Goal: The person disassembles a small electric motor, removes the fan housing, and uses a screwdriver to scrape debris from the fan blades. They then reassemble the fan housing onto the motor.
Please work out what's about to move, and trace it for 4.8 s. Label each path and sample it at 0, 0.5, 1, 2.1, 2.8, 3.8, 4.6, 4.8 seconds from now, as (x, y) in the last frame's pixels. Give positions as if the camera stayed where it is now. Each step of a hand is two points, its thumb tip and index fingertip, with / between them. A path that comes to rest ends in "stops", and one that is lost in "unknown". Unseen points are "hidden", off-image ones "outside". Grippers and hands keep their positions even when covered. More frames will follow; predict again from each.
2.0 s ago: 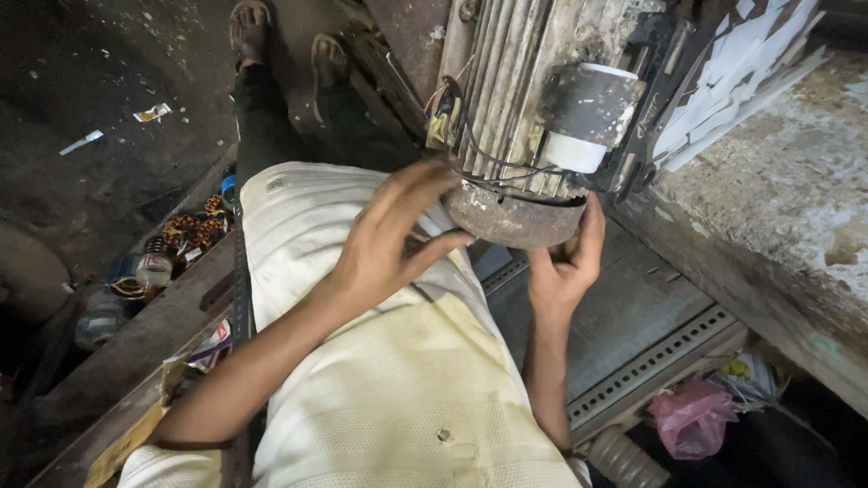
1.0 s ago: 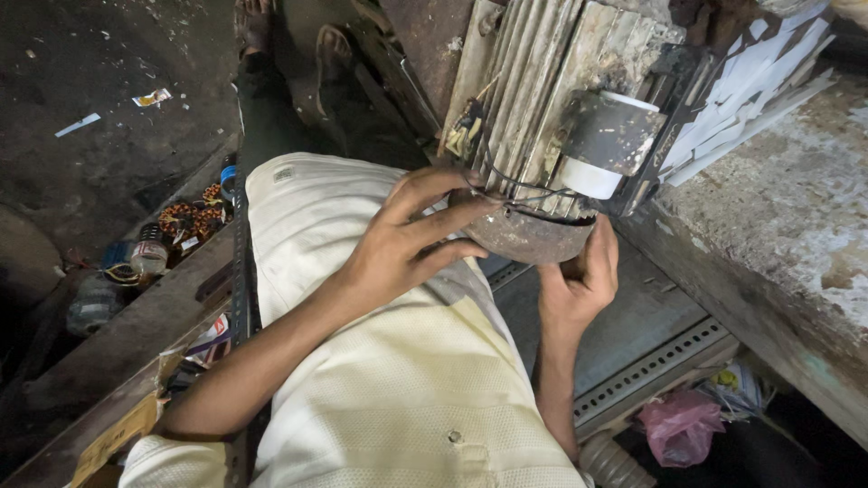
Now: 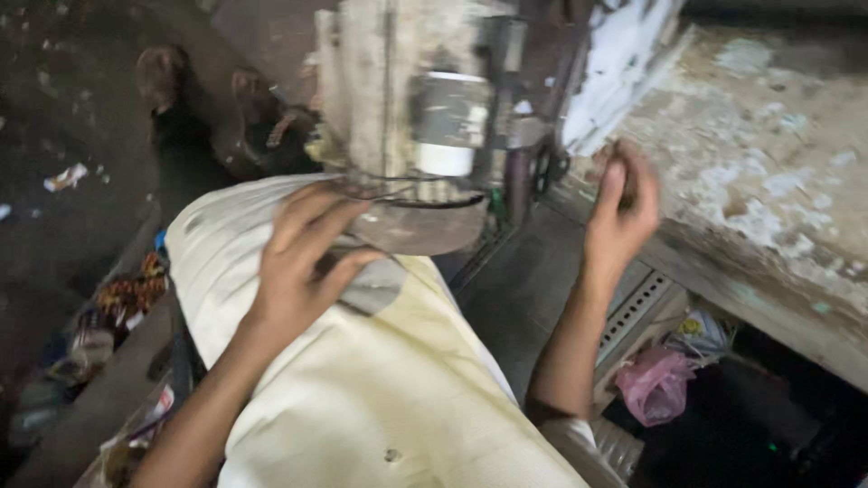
round metal fan housing: (418, 226) (410, 244) (405, 249) (432, 228) (425, 215) (424, 211) (425, 208) (426, 204)
left hand: (379, 257)/(360, 203) (388, 272)/(358, 224) (384, 278)/(352, 232) (387, 277)/(368, 214) (353, 274)/(330, 211) (340, 270)/(317, 196) (337, 266)/(316, 190) (339, 261)/(318, 186)
right hand: (609, 165)/(618, 143) (625, 97)/(626, 81) (626, 83)/(629, 71) (507, 116)/(513, 103) (566, 118)/(578, 104) (343, 224)/(318, 208) (330, 226)/(328, 201) (337, 238)/(344, 195)

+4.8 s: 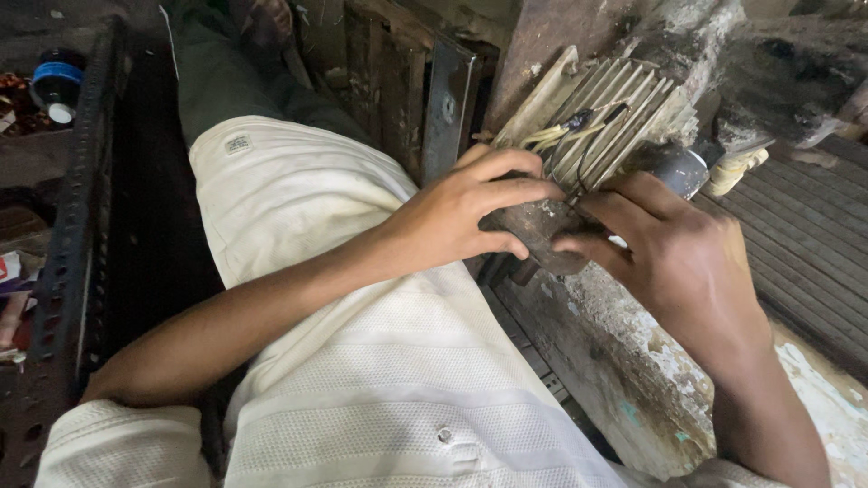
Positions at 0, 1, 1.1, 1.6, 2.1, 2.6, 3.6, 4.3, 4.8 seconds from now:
electric pump motor with pipes: (610, 122) (610, 122) (610, 122) (610, 122) (610, 122) (610, 122) (610, 122) (586, 90) (630, 47)
round metal fan housing: (545, 232) (544, 224) (540, 222) (540, 220) (534, 217) (533, 218) (481, 221) (467, 206) (478, 183)
left hand: (518, 258)/(554, 195) (516, 257)/(546, 190) (517, 253)/(546, 186) (519, 253)/(544, 189) (517, 252)/(542, 188) (522, 262)/(552, 192) (432, 165)/(410, 167) (407, 146)/(409, 136) (419, 115)/(368, 100)
right hand: (568, 239)/(592, 210) (567, 214)/(584, 204) (562, 213)/(587, 200) (568, 213)/(577, 201) (572, 213)/(574, 198) (772, 219)/(739, 219) (804, 101)/outside outside outside

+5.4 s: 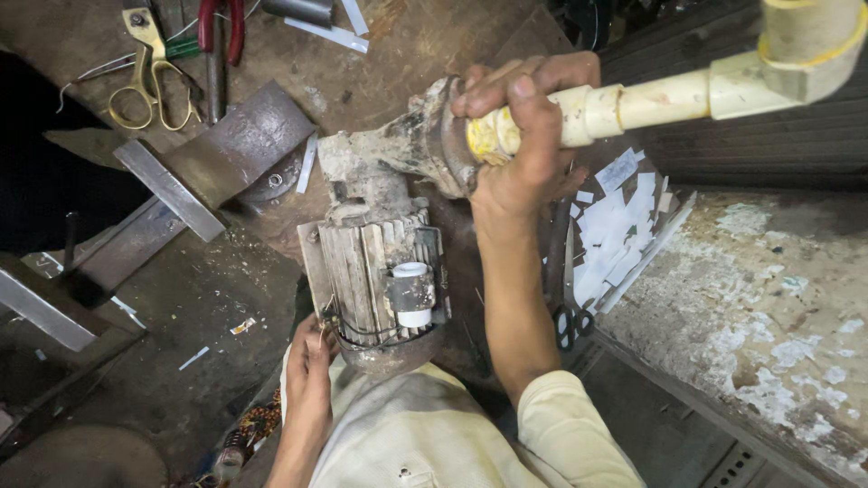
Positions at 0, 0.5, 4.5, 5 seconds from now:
electric pump motor with pipes: (376, 255) (356, 245) (382, 232) (372, 238)
round metal fan housing: (391, 352) (358, 340) (369, 325) (355, 330)
left hand: (314, 335)/(323, 312) (253, 270)/(280, 273) unknown
right hand: (522, 81)/(538, 83) (563, 116)/(578, 113) (399, 348)/(391, 318) (367, 353)/(393, 324)

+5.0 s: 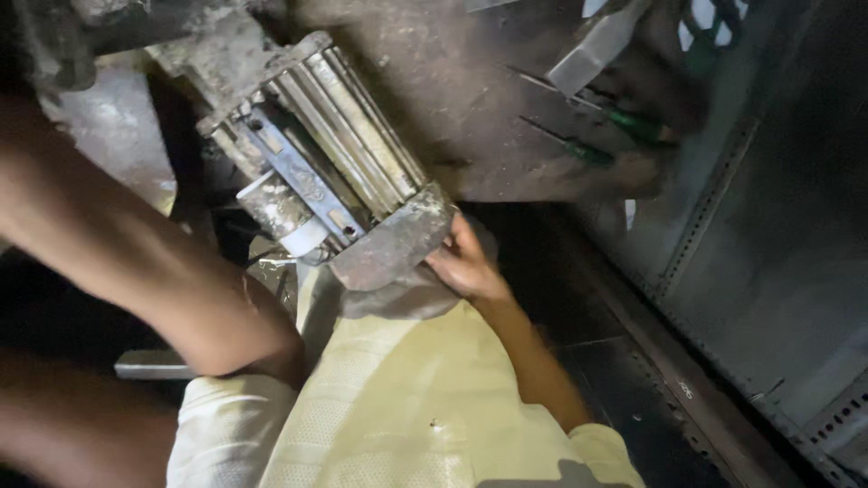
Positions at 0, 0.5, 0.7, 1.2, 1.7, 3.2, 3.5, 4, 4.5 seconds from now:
electric pump motor with pipes: (312, 149) (326, 143) (304, 143) (272, 162) (299, 151) (250, 53) (302, 1) outside outside
round metal fan housing: (393, 240) (461, 246) (498, 235) (485, 132) (457, 106) stops
right hand: (418, 252)/(428, 202) (475, 259)/(481, 192) (523, 250)/(536, 179) (582, 136)/(584, 116) (413, 236)/(429, 182) (507, 135)/(538, 92) (553, 55)/(607, 30) (549, 42)/outside outside

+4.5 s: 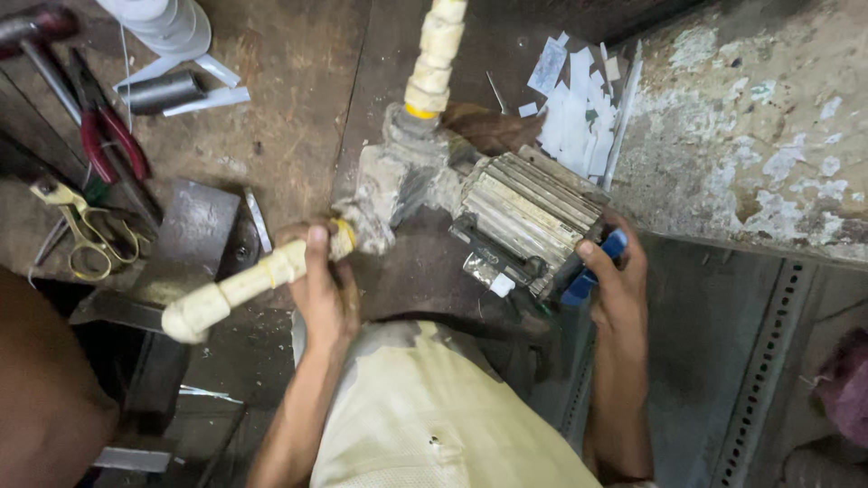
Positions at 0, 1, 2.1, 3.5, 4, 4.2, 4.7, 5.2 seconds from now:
electric pump motor with pipes: (513, 217) (464, 314) (434, 326) (380, 349) (396, 328) (392, 330) (408, 334) (414, 327)
round metal fan housing: (501, 273) (501, 273) (501, 273) (501, 273) (496, 263) (495, 259) (492, 251) (492, 251)
left hand: (320, 231)/(310, 233) (300, 385)/(288, 380) (371, 439)/(353, 408) (442, 345)/(398, 317) (450, 393)/(417, 308) (450, 387)/(418, 302) (439, 393)/(411, 327) (225, 389)/(242, 363)
right hand: (585, 248)/(597, 214) (492, 400)/(526, 332) (444, 414)/(481, 345) (491, 351)/(484, 338) unknown

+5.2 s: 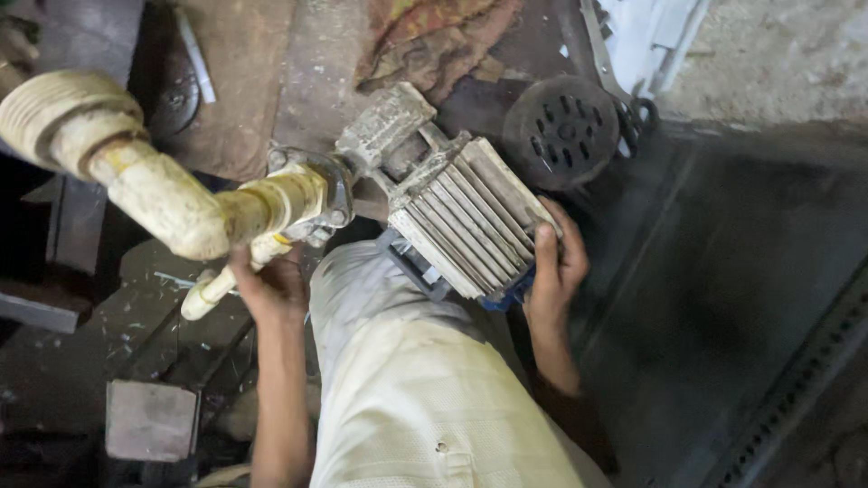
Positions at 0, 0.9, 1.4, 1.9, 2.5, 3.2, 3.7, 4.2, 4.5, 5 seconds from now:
electric pump motor with pipes: (454, 210) (475, 191) (417, 171) (410, 166) (410, 175) (403, 160) stops
round metal fan housing: (562, 130) (562, 130) (562, 130) (562, 130) (562, 130) (560, 141) (559, 150) (465, 283) (393, 323) (328, 298)
left hand: (239, 245)/(259, 221) (182, 136)/(206, 150) outside outside outside (300, 141)/(286, 141) (307, 240)/(315, 211) (302, 259)/(302, 225) (300, 337)/(304, 293) (314, 340)/(311, 292)
right hand: (547, 228)/(543, 204) (571, 219)/(545, 201) (462, 251)/(455, 231) (436, 243)/(431, 223) (405, 254)/(418, 226) (512, 148)/(598, 98) (499, 184)/(598, 132) (407, 313)/(503, 295) (308, 351)/(408, 368) (446, 266)/(470, 237)

